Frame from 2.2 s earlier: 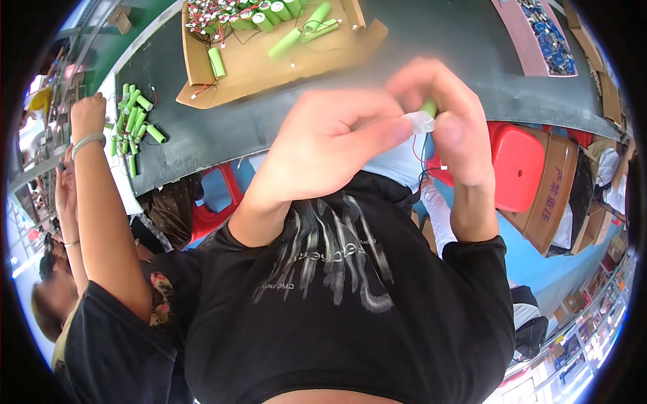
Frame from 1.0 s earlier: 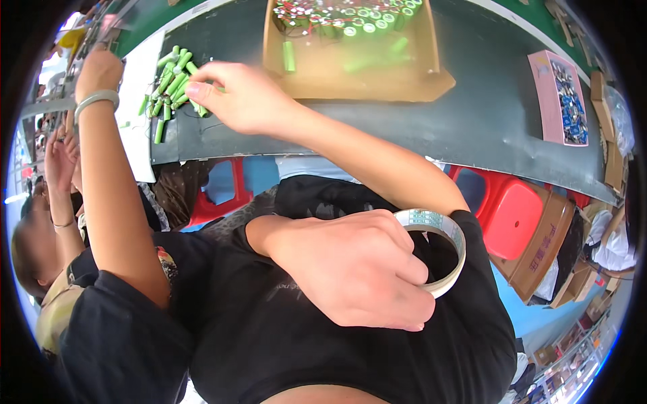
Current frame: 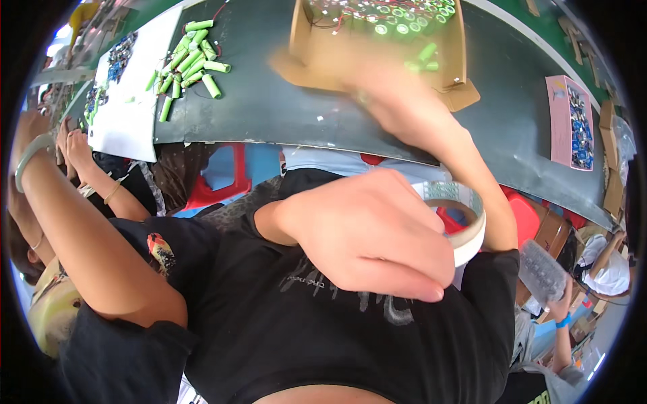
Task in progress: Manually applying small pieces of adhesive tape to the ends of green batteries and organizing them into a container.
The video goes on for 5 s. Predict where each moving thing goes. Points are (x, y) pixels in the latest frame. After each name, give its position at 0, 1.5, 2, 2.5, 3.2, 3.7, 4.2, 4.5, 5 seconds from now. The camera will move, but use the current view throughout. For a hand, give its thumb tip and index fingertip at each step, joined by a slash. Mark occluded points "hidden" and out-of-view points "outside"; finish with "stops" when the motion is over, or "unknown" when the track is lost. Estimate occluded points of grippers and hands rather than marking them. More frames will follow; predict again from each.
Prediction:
roll of white tape: (443, 224) (420, 144) (419, 119) (417, 94) (303, 42) (387, 42) (418, 59) (434, 72) (447, 122)
green battery with wire lead: (362, 98) (478, 139) (483, 140) (512, 147) (385, 35) outside stops
green battery with wire lead: hidden hidden hidden hidden hidden hidden (474, 94) (468, 117) (507, 129)
left hand: (429, 294)/(436, 276) (436, 128)/(447, 136) (448, 142)/(446, 144) (453, 137)/(449, 135) (188, 66)/(267, 5) (378, 31)/(392, 16) (432, 86)/(427, 36) (442, 111)/(452, 70) (452, 150)/(459, 78)
right hand: (357, 98)/(353, 79) (462, 155)/(459, 110) (461, 133)/(475, 108) (540, 142)/(506, 117) (389, 56)/(386, 47) (495, 4)/outside (449, 116)/(454, 84) (455, 127)/(455, 102) (461, 125)/(474, 95)

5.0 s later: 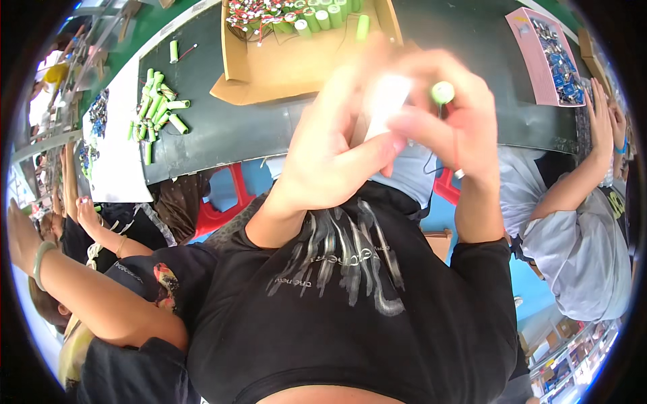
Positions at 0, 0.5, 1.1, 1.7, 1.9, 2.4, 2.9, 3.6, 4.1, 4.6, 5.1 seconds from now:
roll of white tape: (382, 106) (379, 128) (366, 122) (356, 118) (347, 79) (161, 112) (277, 41) (390, 65) (377, 89) (421, 122) (410, 86)
green battery with wire lead: (442, 93) (441, 120) (443, 129) (476, 199) (455, 124) (217, 75) (217, 69) (218, 61) stops
green battery with wire lead: (363, 27) (363, 27) (363, 27) (363, 27) (363, 27) (363, 27) (406, 44) (463, 77) (450, 104) (458, 113) (461, 104)
left hand: (395, 135)/(385, 53) (381, 106)/(392, 107) (409, 135)/(409, 134) (416, 153)/(412, 152) (380, 114)/(384, 104) (93, 208)/(99, 147) (216, 57)/(245, 22) (386, 78)/(388, 32) (386, 78)/(405, 73) (431, 114)/(430, 134) (433, 127)/(423, 135)
right hand: (397, 105)/(402, 67) (419, 120)/(408, 93) (418, 132)/(409, 88) (477, 165)/(487, 151) (484, 116)/(445, 86) (220, 63)/(218, 45) (383, 42)/(381, 32) (426, 72)/(426, 54) (431, 125)/(422, 62) (458, 133)/(441, 93) (458, 112)/(454, 77)

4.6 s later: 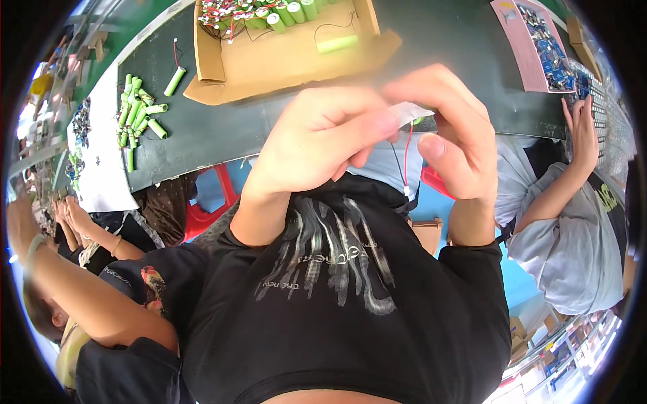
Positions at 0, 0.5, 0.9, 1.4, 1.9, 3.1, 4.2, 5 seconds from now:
roll of white tape: (379, 126) (360, 92) (336, 56) (83, 170) (114, 117) (355, 77) (351, 109) (106, 110)
green battery with wire lead: (417, 118) (423, 105) (438, 93) (129, 93) hidden hidden hidden hidden
green battery with wire lead: (337, 43) (337, 43) (337, 43) (337, 43) hidden (428, 117) hidden hidden
left hand: (389, 117)/(390, 138) (397, 128)/(386, 136) (336, 86)/(347, 91) (52, 271)/(53, 224) (92, 146)/(97, 113) (349, 100)/(365, 59) (393, 143)/(391, 139) (45, 230)/(41, 156)
right hand: (419, 139)/(400, 94) (421, 113)/(417, 74) (471, 81)/(415, 60) (119, 109)/(126, 92) (300, 58)/(302, 47) (381, 112)/(380, 64) (428, 122)/(410, 94) (142, 61)/(150, 32)

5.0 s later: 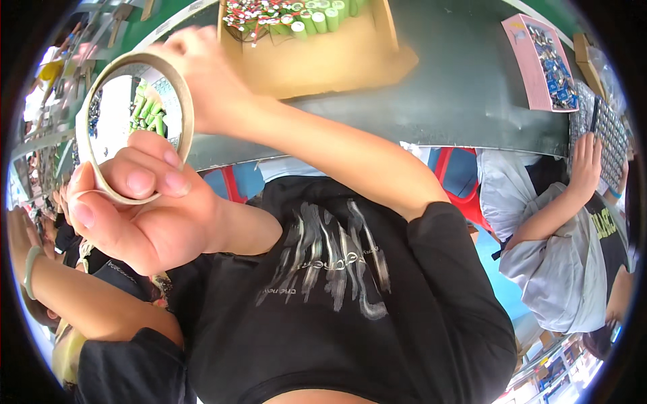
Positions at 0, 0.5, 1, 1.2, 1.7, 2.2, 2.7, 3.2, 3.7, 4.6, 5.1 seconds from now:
roll of white tape: (136, 126) (195, 76) (313, 64) (286, 83) (254, 76) (291, 83) (329, 144) (334, 130) (339, 118) (170, 101) (279, 70)
green battery with wire lead: hidden hidden hidden hidden (355, 10) (355, 82) (398, 136) (428, 129) (454, 123) (158, 93) hidden
left hand: (77, 219)/(79, 159) (144, 91)/(158, 69) (314, 76)/(295, 7) (299, 132)/(196, 46) (270, 95)/(220, 32) (309, 110)/(260, 28) (331, 125)/(346, 129) (357, 159)/(364, 156) (373, 150)/(370, 146) (134, 139)/(125, 100) (297, 90)/(268, 35)
right hand: (161, 74)/(168, 47) (315, 24)/(330, 8) outside (354, 9)/outside outside (322, 88)/(328, 66) (390, 139)/(373, 108) (356, 160)/(348, 118) (496, 112)/(438, 84) (365, 45)/(364, 40) (351, 84)/(320, 48)

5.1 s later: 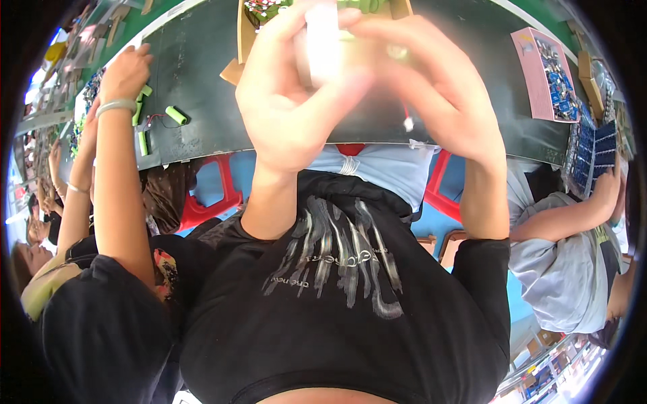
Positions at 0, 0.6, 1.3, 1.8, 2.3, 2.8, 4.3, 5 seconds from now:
roll of white tape: (321, 45) (384, 107) (384, 111) (296, 74) (151, 50) (91, 141) (375, 49) hidden
green battery with wire lead: (397, 50) (478, 73) (425, 115) (344, 78) (259, 55) (195, 49) stops
green battery with wire lead: (329, 31) (329, 31) (329, 31) (329, 31) (329, 31) hidden (456, 104) (418, 87)
left hand: (338, 69)/(316, 9) (400, 132)/(389, 54) (400, 101)/(408, 103) (410, 108)/(411, 102) (73, 104)/(96, 67) (53, 210)/(60, 164) (367, 66)/(380, 47) (395, 98)/(396, 99)
right hand: (391, 70)/(363, 31) (442, 65)/(446, 36) (423, 140)/(415, 62) (424, 89)/(433, 62) (332, 53)/(313, 52) (298, 39)/(288, 25) (407, 78)/(411, 55) (399, 101)/(388, 62)

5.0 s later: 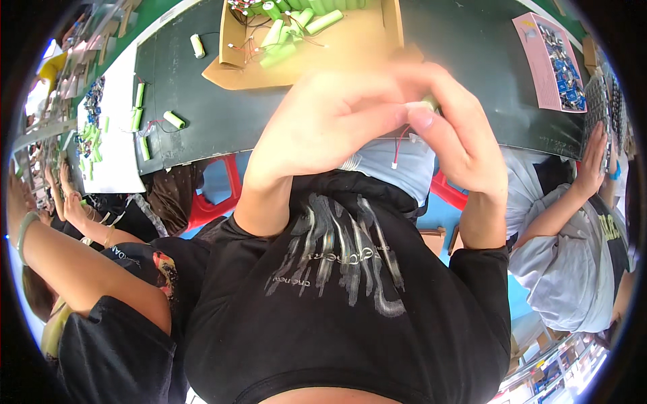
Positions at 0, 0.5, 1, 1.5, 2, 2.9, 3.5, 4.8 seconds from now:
roll of white tape: hidden hidden (345, 68) (106, 125) (262, 14) (364, 81) hidden (410, 107)
green battery with wire lead: (430, 103) (466, 118) (518, 147) (257, 40) (166, 46) (166, 46) hidden hidden
green battery with wire lead: hidden hidden hidden hidden (359, 27) (437, 75) (441, 99) (470, 111)
left hand: (404, 114)/(405, 115) (413, 116)/(408, 117) (406, 103)/(392, 108) (61, 237)/(74, 190) (267, 22)/outside (377, 55)/(388, 62) (427, 90)/(430, 93) (415, 95)/(414, 105)
right hand: (409, 119)/(397, 73) (436, 106)/(442, 89) (527, 143)/(507, 111) (161, 65)/(171, 43) (368, 32)/(364, 17) (412, 76)/(410, 23) (425, 132)/(407, 52) (443, 119)/(443, 61)

